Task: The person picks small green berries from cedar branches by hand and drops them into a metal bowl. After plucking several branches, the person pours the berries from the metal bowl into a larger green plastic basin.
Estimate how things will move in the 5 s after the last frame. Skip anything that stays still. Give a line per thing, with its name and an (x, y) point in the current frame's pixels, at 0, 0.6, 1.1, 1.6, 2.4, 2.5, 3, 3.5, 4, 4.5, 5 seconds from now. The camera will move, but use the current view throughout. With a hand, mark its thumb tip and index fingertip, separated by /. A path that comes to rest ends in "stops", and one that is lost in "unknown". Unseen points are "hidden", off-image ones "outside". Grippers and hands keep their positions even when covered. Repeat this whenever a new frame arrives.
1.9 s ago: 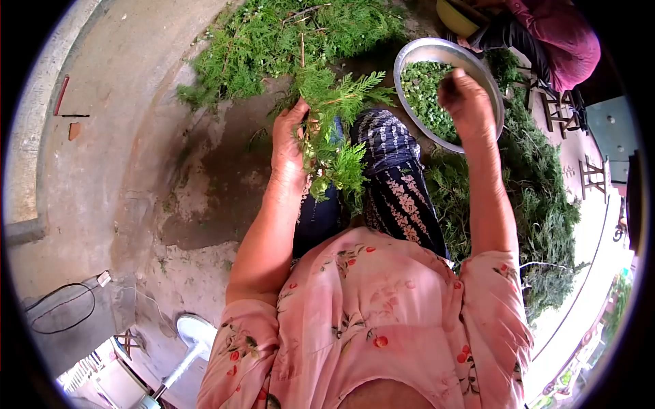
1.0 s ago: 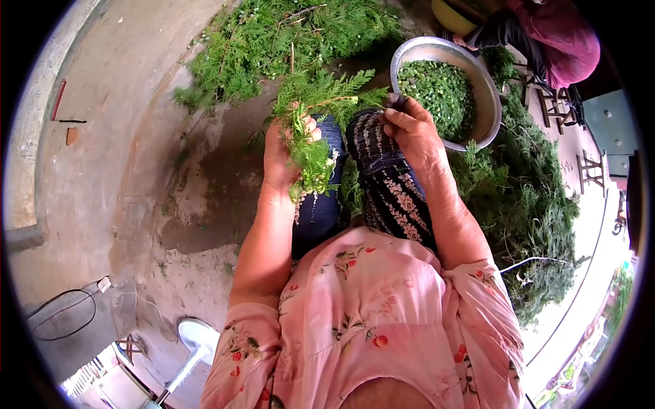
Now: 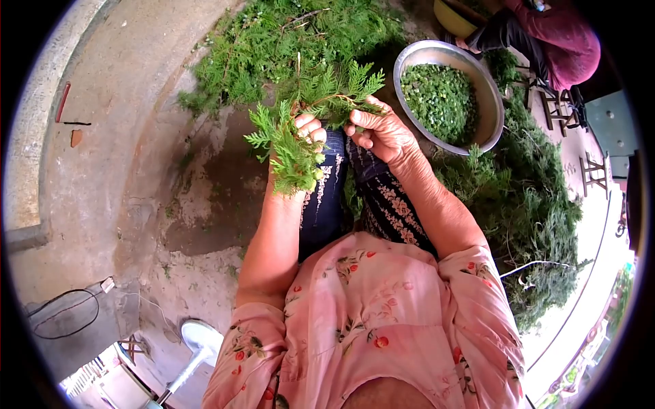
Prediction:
leafy cedar branch: (307, 121) (322, 124) (290, 65) (309, 46) (314, 44) (306, 46) (321, 42) (328, 36) (328, 33) (325, 35) (317, 36)
left hand: (287, 109)/(290, 123) (293, 109)/(308, 109) (250, 56)/(257, 55) (285, 28)/(286, 32) (271, 27)/(274, 32) (270, 27)/(273, 32) (281, 22)/(286, 27) (296, 18)/(297, 23) (297, 16)/(297, 22) (293, 21)/(294, 26) (279, 18)/(281, 23)
right hand: (352, 110)/(354, 104) (343, 133)/(343, 144) (374, 89)/(370, 99) (302, 41)/(307, 35) (363, 28)/(361, 30) (379, 27)/(377, 28) (471, 54)/(475, 58) (450, 29)/(452, 28) (357, 57)/(344, 32) (334, 40)/(330, 46) (330, 40)/(324, 45)

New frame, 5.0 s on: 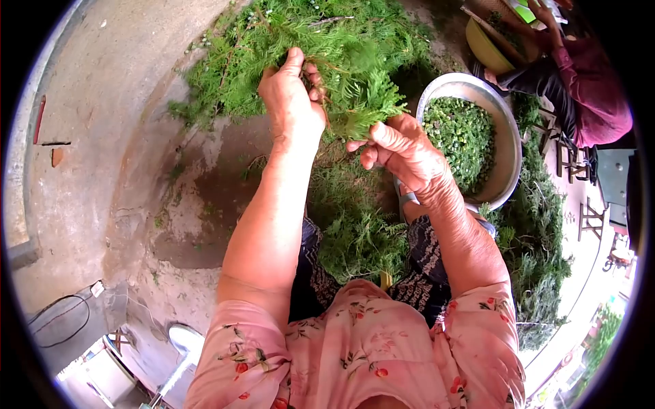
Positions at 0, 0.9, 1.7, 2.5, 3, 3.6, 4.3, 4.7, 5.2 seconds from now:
leafy cedar branch: (346, 87) (316, 77) (356, 86) (402, 129) (415, 103) (414, 135) (445, 120) (463, 120) (457, 140)
small cedar sprig: hidden hidden hidden hidden hidden hidden (407, 132) (391, 135) (347, 77)
left hand: (294, 51)/(296, 57) (255, 60)/(266, 61) (318, 51)/(324, 56) (415, 117)/(400, 100) (374, 79)/(376, 76) (402, 101)/(394, 100) (421, 110)/(415, 122) (403, 119)/(404, 132) (333, 53)/(343, 57)
right hand: (372, 126)/(356, 114) (361, 165)/(357, 188) (521, 126)/(518, 120) (424, 86)/(417, 86) (450, 80)/(443, 78) (412, 102)/(412, 101) (454, 80)/(452, 84) (500, 92)/(479, 89) (471, 86)/(450, 91)

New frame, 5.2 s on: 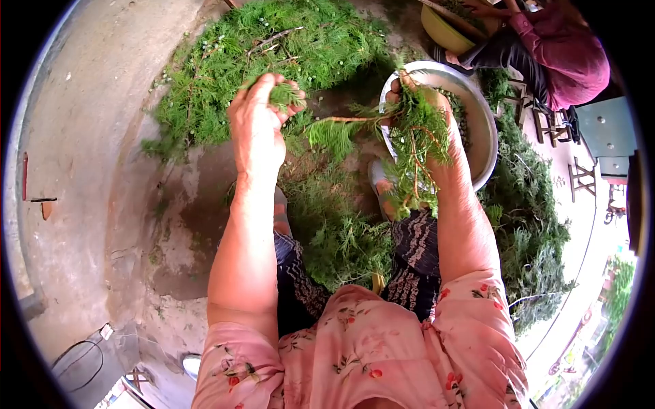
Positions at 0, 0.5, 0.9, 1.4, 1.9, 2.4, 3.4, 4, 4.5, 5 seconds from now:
leafy cedar branch: (409, 133) (396, 130) (415, 134) (436, 121) (413, 125) (401, 139) (379, 137) (447, 124) (466, 159) (508, 198)
small cedar sprig: hidden hidden (368, 161) (339, 147) (356, 126) hidden hidden hidden hidden hidden
left hand: (266, 76)/(278, 77) (380, 136)/(377, 127) (387, 142)/(378, 141) (337, 120)/(349, 133) (376, 134)/(373, 119) (395, 141)/(399, 142) (371, 141)/(366, 143) (405, 140)/(402, 133) (379, 144)/(376, 134) (250, 106)/(257, 103)
right hand: (413, 75)/(394, 85) (386, 74)/(375, 96) (428, 86)/(411, 88) (446, 102)/(463, 95) (424, 78)/(406, 80) (408, 75)/(387, 83) (383, 80)/(372, 83) (454, 87)/(452, 81) (472, 134)/(472, 129) (526, 173)/(521, 169)

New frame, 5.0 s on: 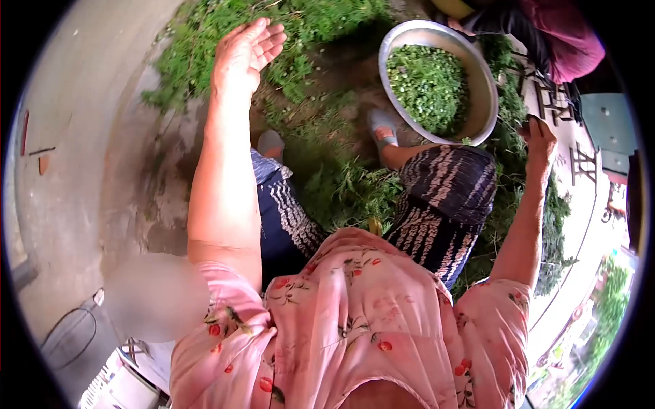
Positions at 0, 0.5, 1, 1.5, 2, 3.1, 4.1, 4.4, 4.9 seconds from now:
left hand: (263, 21)/(269, 23) (180, 74)/(188, 74) (209, 169)/(211, 159) (338, 249)/(339, 240) (350, 226)/(348, 221) (297, 153)/(291, 145) (289, 116)/(280, 110) (276, 111)/(272, 108) (276, 144)/(273, 139)
right hand: (532, 119)/(527, 117) (436, 98)/(435, 101) (429, 99)/(425, 98) (440, 92)/(434, 90) (420, 86)/(406, 81) (368, 79)/(358, 92) (357, 84)/(350, 99) stops

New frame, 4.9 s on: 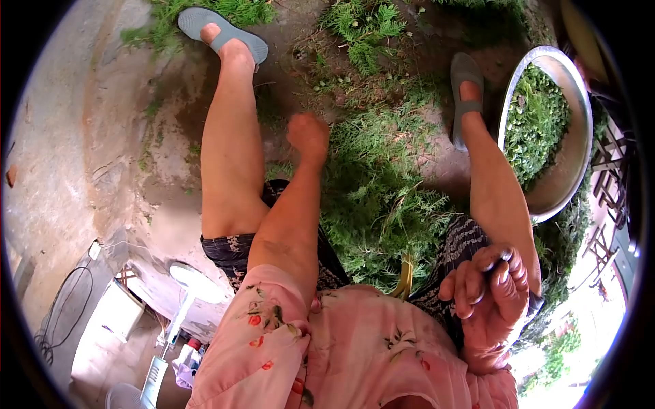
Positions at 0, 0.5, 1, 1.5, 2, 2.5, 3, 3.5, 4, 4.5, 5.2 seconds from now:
left hand: (315, 124)/(312, 116) (329, 86)/(323, 75) (309, 78)/(304, 80) (306, 62)/(299, 54) (308, 80)/(304, 78) (329, 96)/(322, 89) (334, 100)/(327, 92) (535, 131)/(533, 109) (533, 149)/(534, 140) (326, 94)/(319, 90) (350, 83)/(348, 75)
right hand: (510, 264)/(484, 264) (505, 257)/(484, 257) (500, 256)/(479, 256) (501, 250)/(480, 249) (502, 250)/(479, 250) (507, 255)/(485, 257) (508, 258)/(483, 257) (498, 266)/(476, 261) (497, 264)/(470, 261) (495, 259)/(472, 257) (503, 256)/(480, 254)

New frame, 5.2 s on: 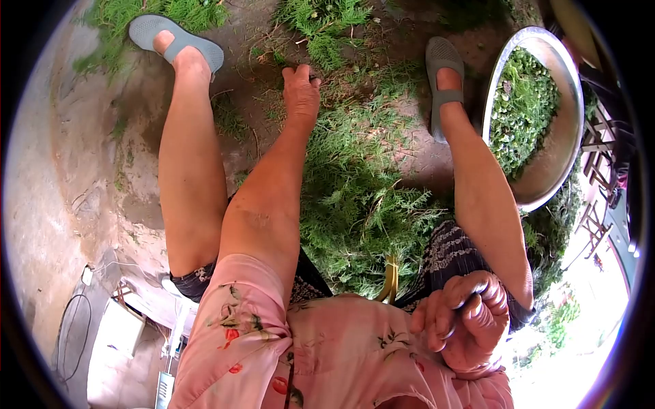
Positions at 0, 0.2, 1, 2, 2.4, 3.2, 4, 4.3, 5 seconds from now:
handful of small green berries: hidden hidden hidden (359, 115) (344, 78) (337, 81) (349, 116) (338, 104) (349, 107)
left hand: (313, 81)/(310, 73) (316, 79)/(309, 74) (363, 101)/(365, 86) (356, 104)/(362, 97) (360, 80)/(351, 75) (353, 83)/(348, 82) (354, 100)/(355, 99) (345, 87)/(348, 83) (358, 92)/(358, 94)
right hand: (482, 303)/(456, 300) (483, 306)/(460, 302) (485, 309)/(459, 309) (484, 308)/(458, 305) (487, 309)/(466, 304) (483, 313)/(461, 310) (480, 317)/(458, 312) (484, 309)/(463, 313) (485, 312)/(463, 315)

